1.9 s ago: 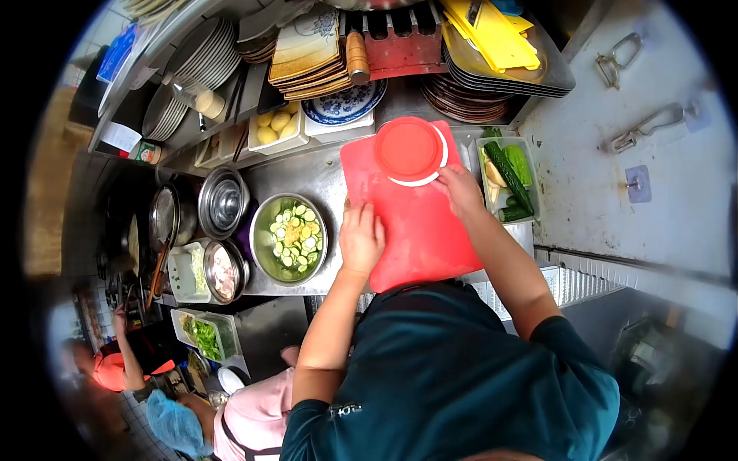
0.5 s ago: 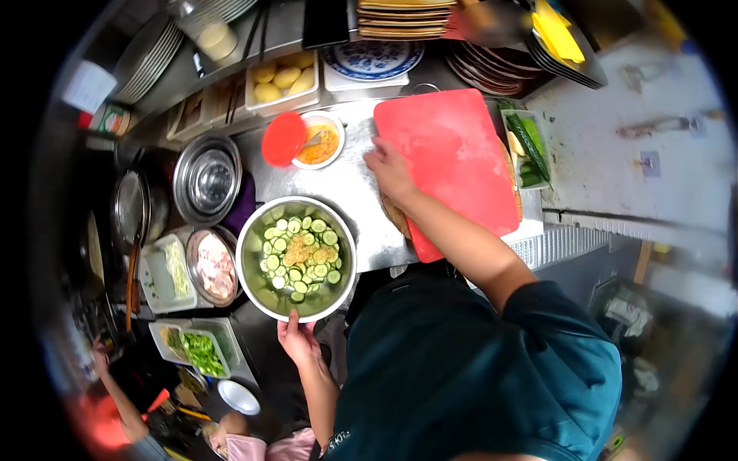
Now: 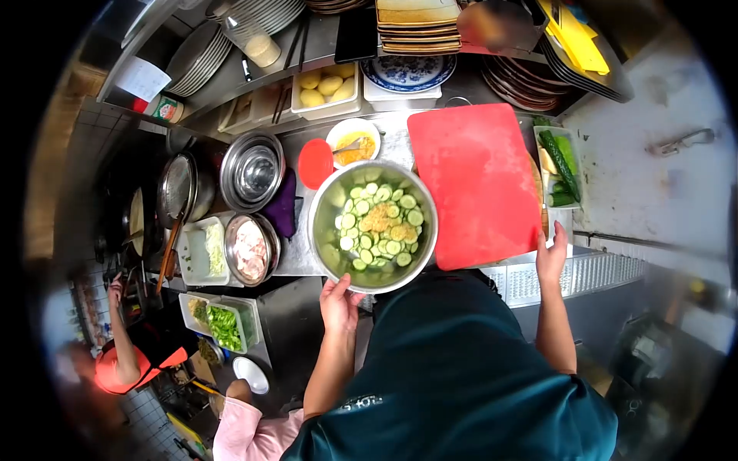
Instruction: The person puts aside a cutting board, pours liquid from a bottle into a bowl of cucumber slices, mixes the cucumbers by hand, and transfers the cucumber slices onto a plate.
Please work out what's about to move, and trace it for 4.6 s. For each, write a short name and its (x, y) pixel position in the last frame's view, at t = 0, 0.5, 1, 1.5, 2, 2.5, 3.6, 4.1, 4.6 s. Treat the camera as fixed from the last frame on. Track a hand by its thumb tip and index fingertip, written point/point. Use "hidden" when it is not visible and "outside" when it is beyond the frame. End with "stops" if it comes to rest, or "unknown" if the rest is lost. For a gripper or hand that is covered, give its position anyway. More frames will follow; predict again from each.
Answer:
red cutting board: (476, 184) (475, 184) (484, 191) (517, 220) (643, 284) (628, 242) (638, 226) (636, 229) (634, 214)
large steel mixing bowl: (372, 227) (356, 219) stops
cucumber slices: (379, 226) (361, 217) stops
round wooden chopping block: hidden hidden hidden hidden (483, 188) (483, 188) (483, 188) (479, 195) (470, 196)
left hand: (345, 274)/(348, 269) (362, 277)/(370, 281) (455, 248)/(455, 235) (446, 284)/(451, 266) (552, 255)/(552, 246) (602, 253)/(616, 230) (559, 217)/(556, 210) (532, 172)/(535, 149) (572, 200)/(571, 164)
right hand: (541, 231)/(556, 224) (516, 184)/(527, 171) (525, 170)/(533, 163) (573, 205)/(557, 203) (629, 351)/(638, 343) (614, 288)/(624, 283) (625, 269)/(633, 266) (623, 269)/(629, 269) (622, 257)/(631, 254)

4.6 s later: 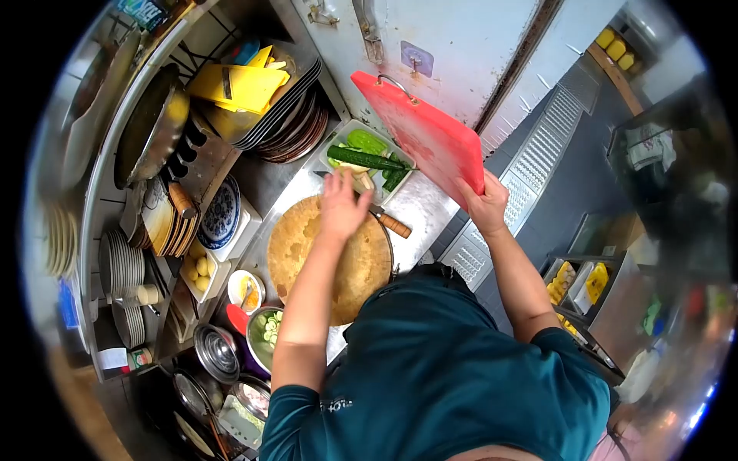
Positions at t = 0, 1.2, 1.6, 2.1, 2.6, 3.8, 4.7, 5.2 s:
red cutting board: (424, 136) (407, 120) (367, 146) stops
large steel mixing bowl: (268, 337) (268, 337) (268, 337) (271, 351) (273, 311) (311, 255) stops
cucumber slices: (272, 330) (272, 330) (272, 330) (278, 346) (278, 307) (316, 254) stops
left hand: (371, 192)/(346, 167) (361, 224)/(331, 192) (229, 367)/(218, 380) (293, 378)/(294, 376) (279, 351)/(279, 342) (248, 323)/(227, 318) (236, 318)/(231, 314) (245, 334)/(238, 326)
right hand: (459, 180)/(466, 166) (433, 197)/(436, 183) (392, 241)/(389, 213) (348, 296)/(345, 280) (327, 266)/(328, 264) (371, 240)/(374, 231) (387, 234)/(391, 213) unknown

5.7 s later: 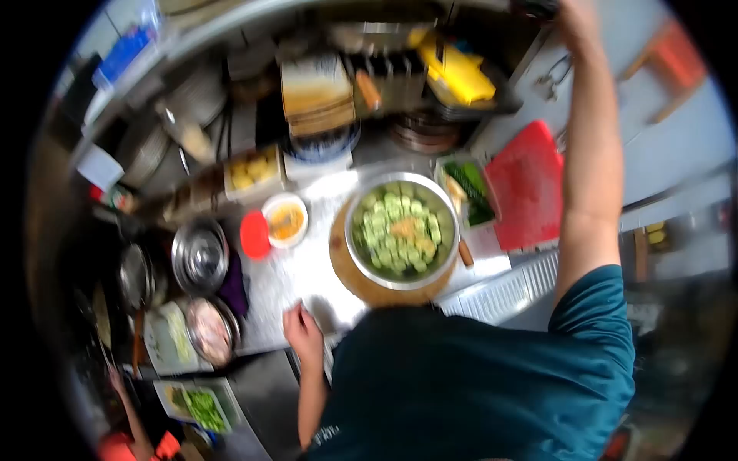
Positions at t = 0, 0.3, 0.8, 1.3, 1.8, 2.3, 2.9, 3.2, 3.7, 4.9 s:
plastic bottle with blue cap: (537, 8) (467, 196) (461, 209) (441, 212) (447, 222) (451, 211) (595, 42) hidden hidden hidden
left hand: (302, 312)/(301, 303) (321, 303)/(321, 294) (325, 308)/(326, 300) (325, 306)/(326, 298) (328, 304)/(331, 296) (327, 309)/(327, 301) (336, 293)/(338, 285) (341, 309)/(340, 301) (300, 270)/(300, 267) (290, 228)/(290, 230)
right hand: outside (500, 207)/(479, 173) (482, 207)/(462, 189) (462, 204)/(449, 193) (462, 204)/(449, 193) (475, 215)/(457, 194) (581, 52)/(582, 34) outside (486, 121)/(490, 97) (488, 250)/(491, 238)

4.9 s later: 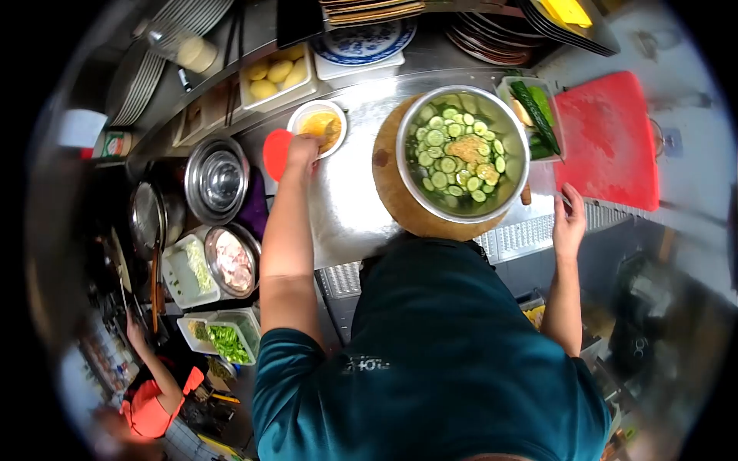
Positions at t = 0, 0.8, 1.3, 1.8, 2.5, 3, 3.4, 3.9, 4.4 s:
large steel mixing bowl: (462, 154) (462, 154) (462, 154) (463, 154) (443, 158) stops
cucumber slices: (460, 156) (460, 156) (460, 156) (459, 156) (441, 159) (435, 156) (437, 159) (437, 160) (441, 164)
left hand: (322, 139)/(322, 141) (420, 164)/(426, 164) (311, 148)/(307, 151) (299, 171)/(284, 150) (409, 170)/(396, 140) (437, 144)/(419, 129) (425, 138)/(422, 127) (445, 153)/(425, 124) (448, 166)/(446, 146)
right hand: (558, 198)/(564, 185) (548, 189)/(554, 177) (536, 189)/(538, 178) (521, 186)/(522, 172) (496, 188)/(510, 165) (455, 130)/(446, 131) (456, 136)/(452, 130) (442, 143)/(441, 125) (459, 137)/(452, 147)

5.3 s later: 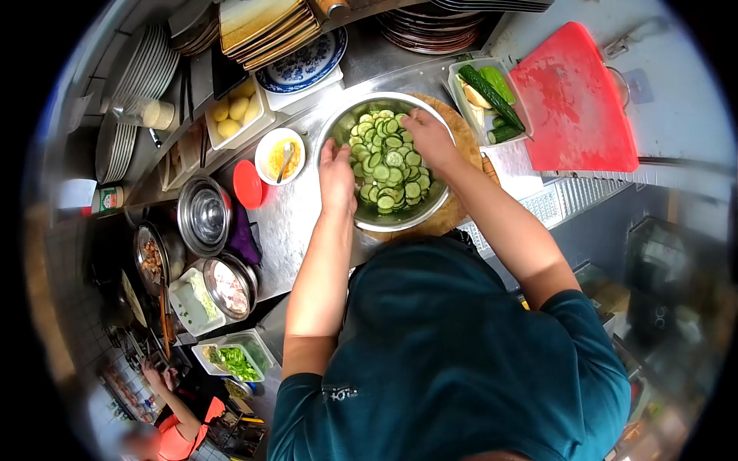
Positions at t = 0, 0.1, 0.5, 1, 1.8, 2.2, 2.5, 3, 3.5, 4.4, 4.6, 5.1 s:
left hand: (342, 144)/(342, 139) (351, 142)/(357, 145) (364, 143)/(370, 138) (363, 139)/(386, 140) (352, 128)/(370, 130) (370, 153)/(384, 156) (378, 161)/(378, 152) (378, 151)/(370, 137) (366, 134)/(365, 134) (353, 154)/(331, 135) (374, 139)/(368, 137) (366, 142)/(373, 142)
right hand: (404, 118)/(406, 112) (396, 125)/(394, 125) (388, 146)/(384, 132) (381, 135)/(371, 145) (385, 130)/(375, 134) (394, 141)/(386, 148) (387, 157)/(385, 140) (385, 141)/(386, 128) (386, 128)/(388, 131) (408, 118)/(400, 122) (393, 129)/(381, 138) (386, 141)/(390, 126)

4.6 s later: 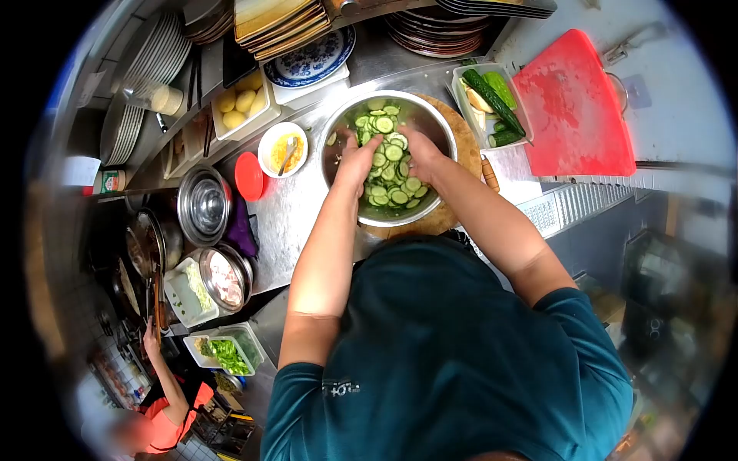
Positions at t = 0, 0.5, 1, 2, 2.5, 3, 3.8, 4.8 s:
left hand: (377, 135)/(371, 134) (369, 137)/(376, 138) (376, 169)/(374, 166) (382, 156)/(388, 150) (367, 144)/(362, 119) (388, 155)/(383, 140) (376, 169)/(378, 169) (387, 161)/(398, 145)
right hand: (396, 126)/(384, 135) (389, 136)/(393, 122) (407, 156)/(405, 161) (390, 151)/(394, 148) (406, 135)/(404, 109) (385, 143)/(392, 140) (399, 162)/(395, 161) (391, 131)/(381, 140)

